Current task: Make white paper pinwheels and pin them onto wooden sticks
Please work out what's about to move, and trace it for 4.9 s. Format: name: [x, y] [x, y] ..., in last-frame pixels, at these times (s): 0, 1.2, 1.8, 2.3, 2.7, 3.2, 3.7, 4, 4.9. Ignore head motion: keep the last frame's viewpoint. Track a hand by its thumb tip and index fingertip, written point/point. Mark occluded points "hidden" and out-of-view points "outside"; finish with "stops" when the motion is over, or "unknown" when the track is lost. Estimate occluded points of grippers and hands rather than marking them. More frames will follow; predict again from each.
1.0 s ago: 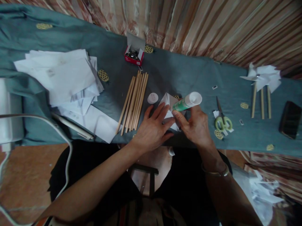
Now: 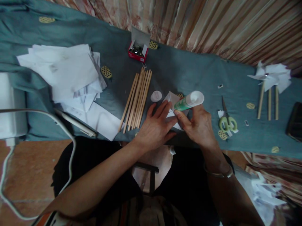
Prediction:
green and white glue stick: [188, 102] [190, 107] [190, 104] [188, 103] [191, 107] [189, 105] [187, 103] [185, 104] [220, 106]
left hand: [173, 133]/[177, 118] [173, 134]/[177, 119] [172, 134]/[176, 119] [172, 133]/[175, 120] [172, 134]/[176, 119] [172, 134]/[179, 117] [173, 134]/[177, 119] [173, 134]/[174, 121] [163, 109]/[169, 93]
right hand: [176, 112]/[180, 107] [176, 116]/[180, 108] [175, 113]/[182, 111] [172, 110]/[181, 106] [173, 113]/[182, 106] [178, 115]/[181, 106] [175, 113]/[179, 109] [171, 112]/[180, 107] [220, 105]/[216, 107]

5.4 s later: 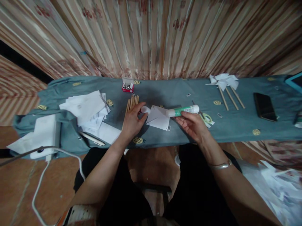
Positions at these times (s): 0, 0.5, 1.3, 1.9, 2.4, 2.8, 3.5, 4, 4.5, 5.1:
green and white glue stick: [183, 111] [173, 112] [165, 115] [155, 116] [124, 109] [121, 111] [118, 111] stops
white glue stick cap: [145, 110] [152, 115] [153, 117] [143, 122] hidden hidden [114, 119] stops
left hand: [147, 114]/[146, 105] [154, 120]/[151, 112] [154, 123]/[151, 114] [152, 123]/[151, 116] [122, 113]/[120, 110] [121, 116]/[117, 116] [159, 128]/[159, 127] [160, 128]/[159, 128] [161, 132]/[160, 131] [160, 131]/[161, 130]
right hand: [180, 112]/[181, 111] [174, 114]/[174, 111] [166, 115]/[165, 115] [155, 116]/[155, 117] [159, 114]/[158, 112] [165, 115]/[164, 114] [168, 125]/[162, 123] [165, 127]/[163, 126] stops

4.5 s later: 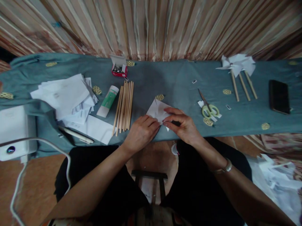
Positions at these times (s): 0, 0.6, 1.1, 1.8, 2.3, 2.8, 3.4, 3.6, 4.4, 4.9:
white paper square with diagonal cuts: [159, 114] [158, 114] [158, 114] [159, 114] [161, 115] [155, 113] stops
left hand: [160, 127]/[159, 125] [159, 126]/[160, 124] [158, 126]/[160, 124] [158, 126]/[161, 124] [157, 125]/[159, 124] [160, 127]/[159, 123] [145, 119]/[148, 109] [145, 117]/[147, 114] [149, 115]/[150, 115] [150, 115]/[150, 115]
right hand: [164, 123]/[163, 123] [163, 120]/[163, 121] [163, 121]/[162, 121] [164, 122]/[157, 119] [175, 118]/[167, 109] [172, 124]/[164, 119] [171, 124]/[165, 119] [171, 124]/[165, 119] [162, 127]/[155, 122] [162, 127]/[155, 122]

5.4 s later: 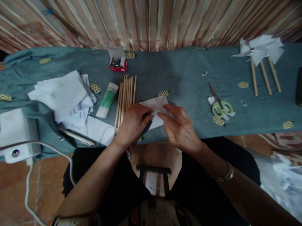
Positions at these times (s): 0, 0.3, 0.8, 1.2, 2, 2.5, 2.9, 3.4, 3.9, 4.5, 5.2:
left hand: [153, 115]/[153, 114] [153, 115]/[153, 114] [152, 117]/[152, 118] [156, 122]/[155, 120] [160, 127]/[159, 127] [160, 131]/[159, 129] [160, 131]/[162, 125] [161, 132]/[162, 129] [160, 132]/[162, 129] [160, 132]/[162, 129] [150, 124]/[153, 122]
right hand: [166, 124]/[156, 116] [164, 122]/[154, 114] [159, 122]/[150, 115] [172, 120]/[164, 110] [173, 126]/[166, 122] [169, 126]/[165, 126] [164, 122]/[163, 124] [164, 121]/[162, 123] [164, 122]/[160, 121] [164, 127]/[157, 122] [176, 123]/[167, 115]

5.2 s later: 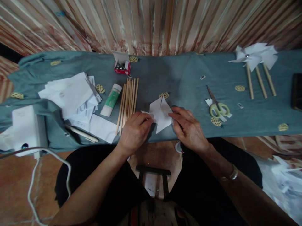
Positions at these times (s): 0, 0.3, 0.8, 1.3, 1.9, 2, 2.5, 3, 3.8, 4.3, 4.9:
left hand: [151, 123]/[154, 121] [159, 129]/[159, 125] [158, 129]/[158, 127] [159, 132]/[159, 131] [160, 133]/[163, 130] [160, 133]/[163, 130] [161, 134]/[164, 131] [161, 134]/[163, 131] [152, 124]/[155, 121] [163, 132]/[163, 129] [160, 133]/[160, 132]
right hand: [175, 122]/[167, 115] [176, 122]/[168, 115] [174, 126]/[166, 120] [167, 123]/[166, 124] [165, 123]/[165, 122] [165, 123]/[165, 122] [165, 123]/[164, 122] [166, 126]/[159, 124] [179, 121]/[169, 113] [175, 125]/[167, 119] [173, 127]/[170, 125]

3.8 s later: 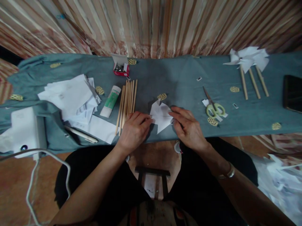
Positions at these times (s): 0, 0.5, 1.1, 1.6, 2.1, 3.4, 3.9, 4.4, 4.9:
left hand: [150, 124]/[154, 121] [161, 132]/[161, 129] [158, 133]/[158, 132] [159, 134]/[159, 133] [159, 134]/[159, 134] [159, 132]/[161, 129] [161, 132]/[164, 127] stops
right hand: [176, 122]/[167, 113] [173, 125]/[165, 119] [170, 127]/[168, 125] [164, 123]/[162, 123] [162, 122]/[163, 123] [164, 126]/[157, 123] [170, 126]/[159, 123] [170, 127]/[159, 122] [170, 127]/[158, 120]

